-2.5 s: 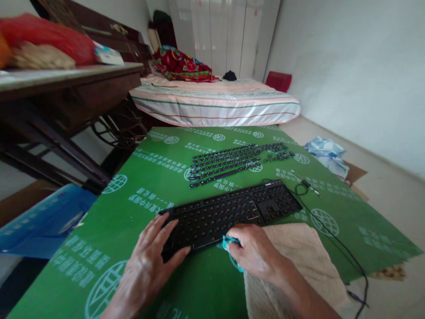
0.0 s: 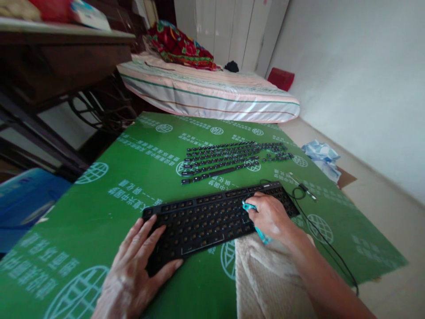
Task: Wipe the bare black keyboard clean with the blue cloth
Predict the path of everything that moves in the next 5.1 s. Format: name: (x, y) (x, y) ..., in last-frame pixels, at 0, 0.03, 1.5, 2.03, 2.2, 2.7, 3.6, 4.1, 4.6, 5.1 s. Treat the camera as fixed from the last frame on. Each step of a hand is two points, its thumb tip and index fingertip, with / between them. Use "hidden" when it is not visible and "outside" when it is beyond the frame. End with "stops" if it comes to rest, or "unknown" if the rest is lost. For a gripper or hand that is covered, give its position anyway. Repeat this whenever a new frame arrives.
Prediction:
blue cleaning cloth: (256, 222) (257, 222) (248, 222) (245, 228) (242, 224) (246, 224) (244, 222) (265, 225) (258, 223) (261, 223)
right hand: (252, 208)/(246, 210) (253, 208)/(247, 208) (255, 224)/(250, 229) (252, 229)/(247, 231) (251, 226)/(246, 229) (254, 227)/(246, 227) (250, 224)/(246, 227) (270, 224)/(261, 222) (265, 222)/(258, 221) (265, 221)/(258, 221)

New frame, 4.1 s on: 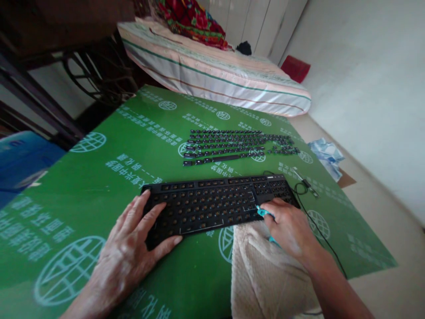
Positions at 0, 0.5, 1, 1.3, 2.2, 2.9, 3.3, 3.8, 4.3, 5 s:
blue cleaning cloth: (264, 214) (257, 212) (260, 213) (260, 213) (264, 219) (269, 226) (266, 222) (265, 221) (261, 213) (259, 209)
left hand: (176, 238)/(163, 205) (177, 238)/(163, 205) (177, 239)/(163, 205) (176, 239)/(164, 205) (177, 238)/(165, 204) (171, 240)/(159, 207) (171, 244)/(155, 210) stops
right hand: (269, 214)/(259, 212) (264, 212)/(257, 210) (264, 211)/(256, 211) (263, 210)/(255, 209) (261, 207)/(254, 204) (267, 218)/(262, 223) (263, 209)/(262, 217) (262, 204)/(262, 212) (261, 197)/(261, 204) (257, 191)/(258, 198)

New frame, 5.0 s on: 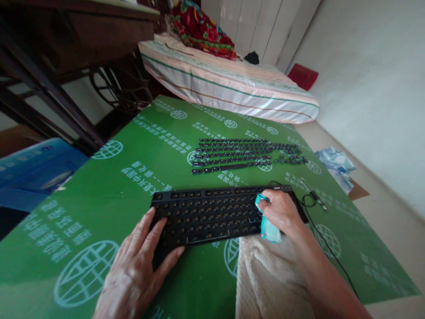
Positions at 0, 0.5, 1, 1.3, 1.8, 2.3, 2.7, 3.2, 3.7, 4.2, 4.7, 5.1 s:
blue cleaning cloth: (266, 221) (268, 218) (266, 217) (264, 219) (250, 220) (213, 227) (241, 215) (236, 210) (223, 210) (225, 211) (212, 211) (206, 213)
right hand: (265, 202)/(265, 209) (262, 200)/(265, 207) (264, 198)/(264, 206) (260, 200)/(261, 206) (245, 201)/(244, 206) (208, 206)/(207, 210) (232, 194)/(230, 201) (226, 192)/(225, 197) (215, 193)/(215, 200) (215, 193)/(216, 200) (200, 194)/(202, 200) (198, 195)/(199, 202)

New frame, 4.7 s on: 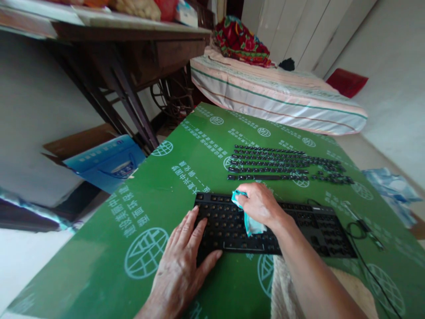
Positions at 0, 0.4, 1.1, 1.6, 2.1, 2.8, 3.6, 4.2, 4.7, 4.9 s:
blue cleaning cloth: (248, 216) (242, 216) (225, 217) (228, 215) (211, 215) (214, 213) (234, 216) (239, 216) (254, 219) (255, 221)
right hand: (238, 197)/(238, 203) (235, 198)/(236, 204) (219, 196)/(218, 201) (221, 195)/(220, 200) (204, 194)/(204, 199) (211, 193)/(210, 195) (227, 195)/(226, 199) (235, 198)/(233, 200) (248, 198)/(246, 201) (250, 199)/(248, 203)

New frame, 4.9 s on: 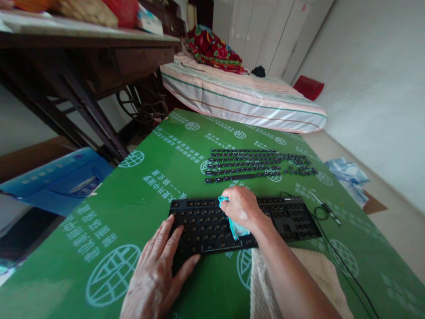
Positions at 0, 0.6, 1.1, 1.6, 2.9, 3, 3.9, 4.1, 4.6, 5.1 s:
blue cleaning cloth: (233, 222) (241, 221) (244, 219) (249, 218) (263, 216) (268, 215) (280, 216) (272, 216) (281, 216) (281, 215)
left hand: (196, 258)/(183, 227) (195, 258)/(183, 227) (194, 256)/(182, 226) (187, 230)/(179, 207) (188, 207)/(182, 194) stops
right hand: (227, 202)/(226, 206) (233, 202)/(231, 204) (237, 200)/(234, 201) (244, 199)/(242, 203) (259, 198)/(256, 201) (262, 197)/(259, 200) (276, 196)/(274, 200) (268, 196)/(266, 200) (276, 197)/(273, 200) (277, 196)/(275, 200)

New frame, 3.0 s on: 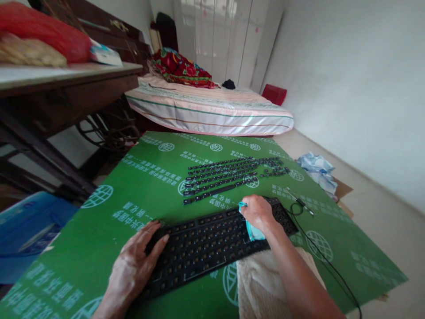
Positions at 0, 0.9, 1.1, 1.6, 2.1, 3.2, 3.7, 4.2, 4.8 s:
blue cleaning cloth: (251, 225) (262, 224) (255, 225) (264, 223) (264, 222) (271, 222) (267, 220) (266, 219) (271, 218)
right hand: (243, 208)/(241, 212) (256, 205)/(255, 208) (249, 206)/(248, 210) (256, 205)/(255, 208) (257, 204)/(257, 208) (263, 208)/(261, 211) (261, 205)/(259, 209) (262, 204)/(260, 207) (265, 203)/(264, 206)

